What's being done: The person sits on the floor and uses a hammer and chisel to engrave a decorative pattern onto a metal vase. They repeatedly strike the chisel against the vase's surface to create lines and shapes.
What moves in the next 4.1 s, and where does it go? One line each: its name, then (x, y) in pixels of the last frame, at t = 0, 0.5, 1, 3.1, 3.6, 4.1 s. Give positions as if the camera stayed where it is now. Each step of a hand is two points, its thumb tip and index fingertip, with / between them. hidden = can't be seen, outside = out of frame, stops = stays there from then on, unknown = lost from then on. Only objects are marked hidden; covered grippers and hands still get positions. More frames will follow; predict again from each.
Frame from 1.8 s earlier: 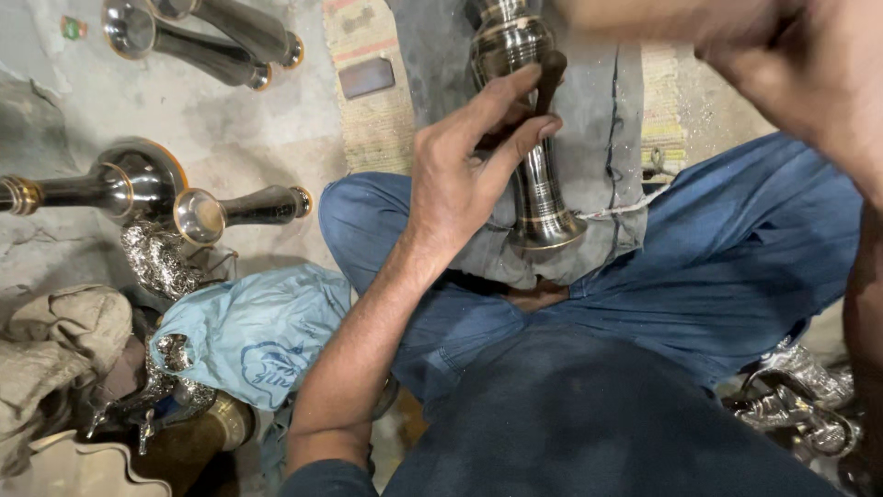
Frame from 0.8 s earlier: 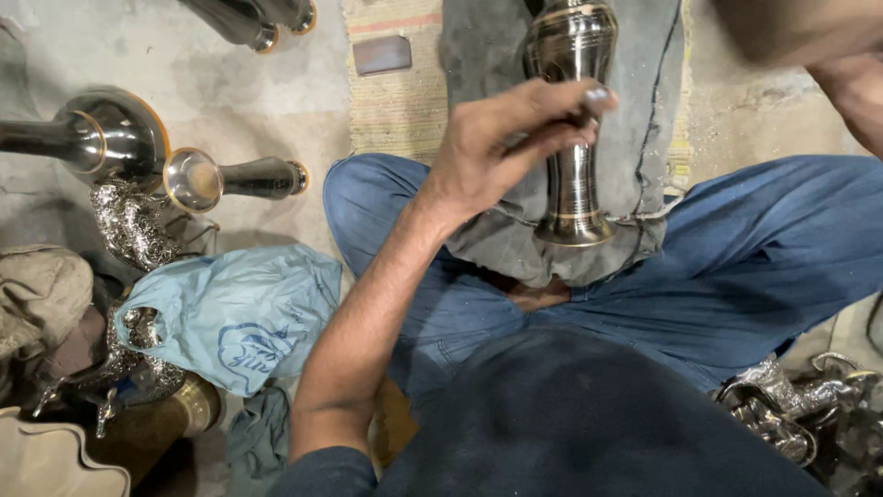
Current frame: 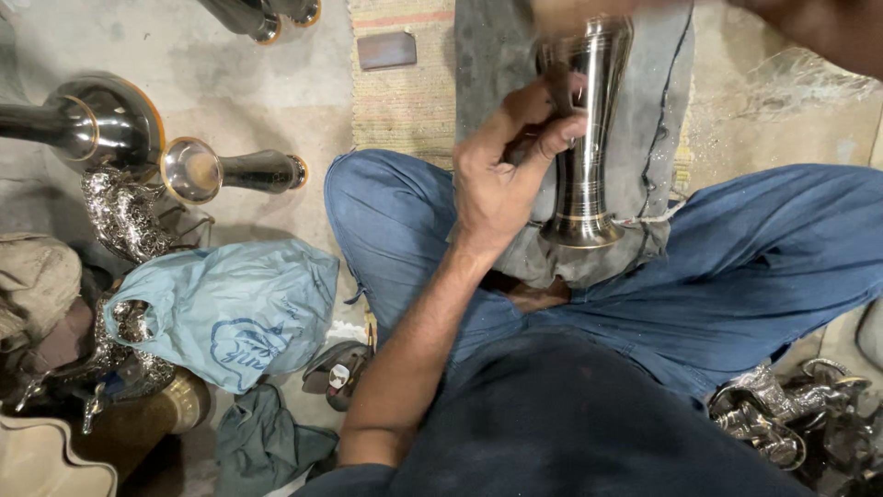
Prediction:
wooden block mallet: (635, 8) (541, 31) (537, 30) hidden hidden outside
small metal chisel: (561, 99) (550, 136) (542, 127) (560, 104) (550, 104) (559, 89)
left hand: (573, 129)/(559, 105) (550, 130)/(528, 106) (548, 125)/(518, 120) (578, 127)/(545, 99) (581, 114)/(547, 106) (586, 120)/(551, 100)
right hand: (708, 46)/outside (692, 48)/(702, 7) (695, 30)/outside unknown

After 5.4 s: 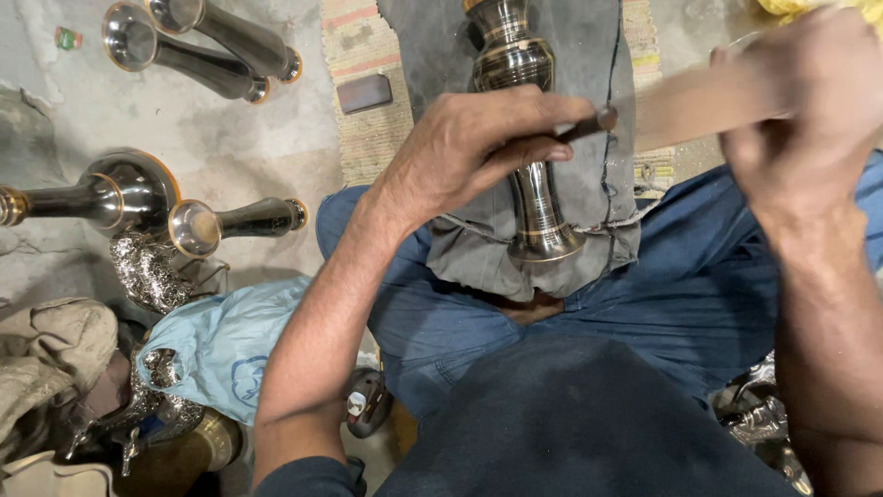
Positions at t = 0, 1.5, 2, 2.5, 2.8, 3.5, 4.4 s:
wooden block mallet: (731, 97) (504, 27) (515, 19) (577, 5) (499, 8) (586, 11) (646, 54)
small metal chisel: (579, 130) (486, 136) (479, 146) (441, 133) (440, 135) (496, 130) (515, 129)
left hand: (563, 160)/(588, 109) (502, 148)/(488, 132) (484, 141)/(463, 131) (457, 136)/(437, 119) (455, 135)/(435, 118) (525, 144)/(492, 114) (542, 151)/(511, 113)
right hand: (732, 57)/(764, 59) (581, 28)/(607, 18) (570, 42)/outside (541, 69)/outside (496, 101)/outside (587, 55)/outside (683, 63)/(702, 13)

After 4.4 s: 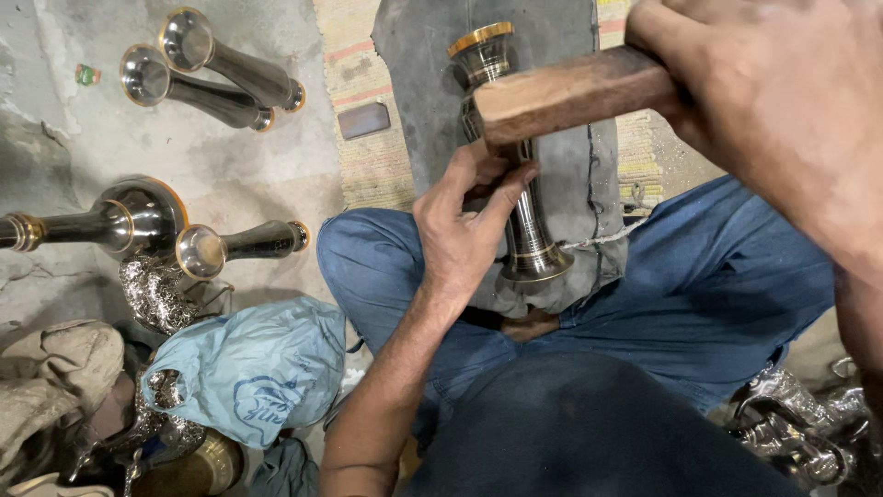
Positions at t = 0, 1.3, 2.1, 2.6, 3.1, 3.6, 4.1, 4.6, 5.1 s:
wooden block mallet: (614, 86) (712, 135) (680, 125) (673, 128) (652, 81) (565, 99) (531, 53) (668, 103) (659, 118)
small metal chisel: (499, 155) (575, 162) (560, 163) (554, 163) (533, 153) (511, 162) (459, 155) (553, 156) (546, 162)
left hand: (526, 174)/(494, 140) (562, 190)/(581, 141) (549, 193)/(559, 145) (552, 191)/(561, 141) (529, 187)/(524, 139) (517, 188)/(501, 162) (476, 173)/(450, 136) (543, 187)/(550, 138) (542, 189)/(547, 140)
right hand: (649, 93)/(660, 49) (676, 139)/(706, 132) (698, 114)/(704, 110) (684, 119)/(708, 119) (644, 112)/(677, 91) (598, 101)/(604, 58) (503, 131)/(508, 17) (658, 123)/(678, 70) (676, 124)/(709, 99)

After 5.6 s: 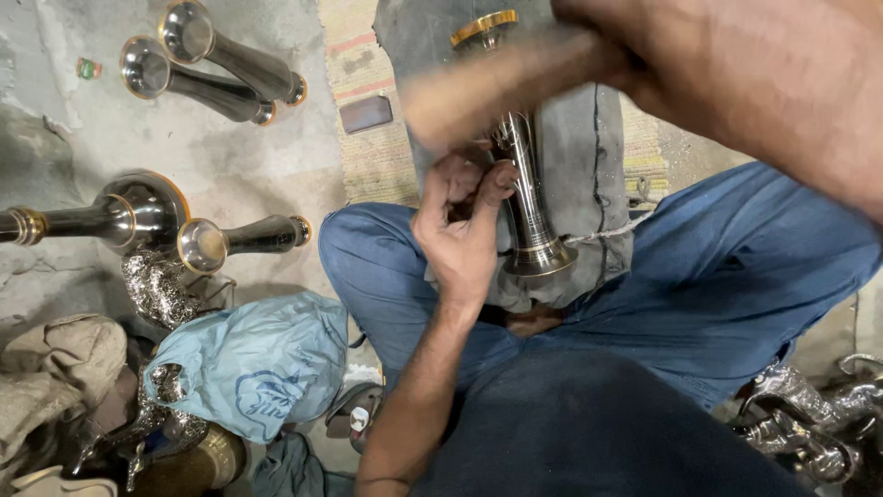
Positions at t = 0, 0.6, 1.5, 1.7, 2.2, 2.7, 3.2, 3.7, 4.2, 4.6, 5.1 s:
wooden block mallet: (552, 69) (556, 86) (584, 74) (584, 79) (605, 80) (561, 79) (614, 82) (703, 46) (661, 62) (692, 74) (694, 105)
small metal chisel: (483, 159) (489, 159) (498, 160) (503, 157) (495, 156) (494, 160) (509, 157) (531, 133) (541, 125) (566, 124) (576, 133)
left hand: (503, 174)/(480, 159) (505, 170)/(476, 166) (516, 170)/(490, 167) (522, 167)/(497, 160) (518, 167)/(493, 143) (512, 166)/(479, 151) (528, 162)/(500, 149) (540, 160)/(522, 119) (547, 159)/(529, 120) (566, 163)/(556, 115) (566, 168)/(572, 119)
right hand: (597, 55)/(590, 18) (608, 69)/(599, 33) (626, 58)/(626, 21) (640, 77)/(641, 30) (644, 71)/(658, 22) (634, 49)/(657, 31) (653, 68)/(676, 34) (671, 84)/(701, 49) (653, 94)/(686, 68) (666, 112)/(679, 110) (679, 106)/(706, 89)

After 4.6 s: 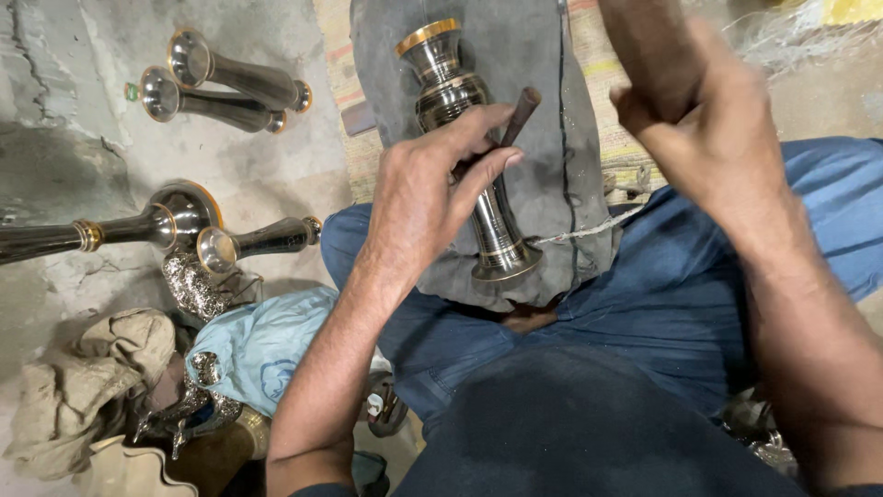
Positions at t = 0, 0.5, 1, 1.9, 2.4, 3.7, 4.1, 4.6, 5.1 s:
wooden block mallet: (655, 58) (665, 90) (637, 138) (588, 77) (483, 56) (499, 28) (492, 25) (491, 21) (473, 43)
small metal chisel: (515, 124) (522, 134) (538, 152) (477, 140) (437, 141) (398, 195) (398, 189) (397, 186) (407, 188)
left hand: (517, 165)/(504, 116) (515, 171)/(517, 120) (527, 180)/(543, 133) (483, 165)/(462, 122) (460, 164)/(434, 146) (408, 198)/(399, 180) (408, 190)/(399, 172) (407, 191)/(398, 170) (417, 191)/(407, 173)
right hand: (632, 101)/(643, 98) (650, 92)/(676, 72) (655, 120)/(663, 128) (606, 81)/(620, 59) (508, 79)/outside (477, 110)/(462, 0) (460, 108)/outside (466, 116)/outside (452, 136)/outside

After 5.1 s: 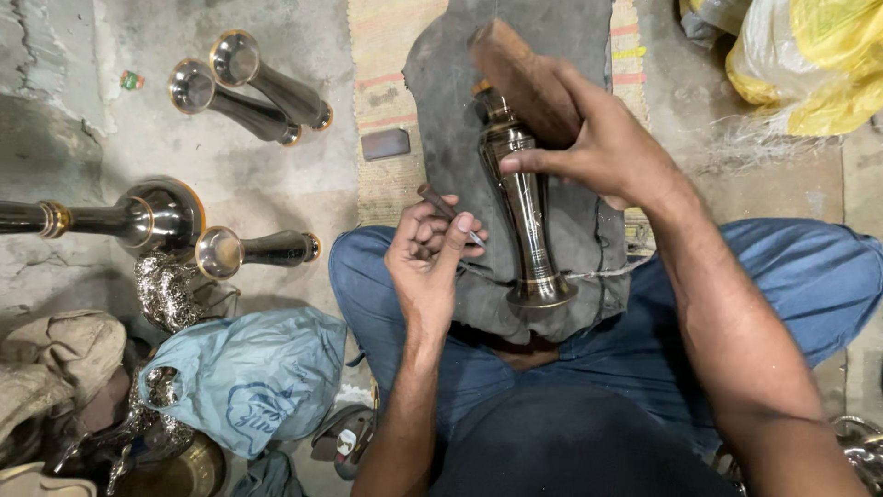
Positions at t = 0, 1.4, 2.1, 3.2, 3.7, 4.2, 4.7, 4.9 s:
wooden block mallet: (541, 99) (630, 157) (618, 151) (674, 149) (657, 206) (717, 276) (648, 172) (629, 130)
small metal chisel: (453, 215) (513, 215) (512, 221) (585, 194) (602, 215) (606, 258) (528, 200) (527, 197)
left hand: (464, 219)/(453, 202) (529, 227)/(502, 206) (533, 227)/(505, 212) (583, 225)/(577, 184) (591, 242)/(608, 201) (576, 269)/(607, 248) (535, 230)/(519, 189) (533, 224)/(520, 184)
right hand: (508, 174)/(534, 60) (634, 166)/(631, 120) (639, 146)/(645, 103) (635, 190)/(653, 176) (648, 195)/(666, 197) (643, 211)/(650, 231) (648, 159)/(654, 143) (624, 146)/(649, 119)

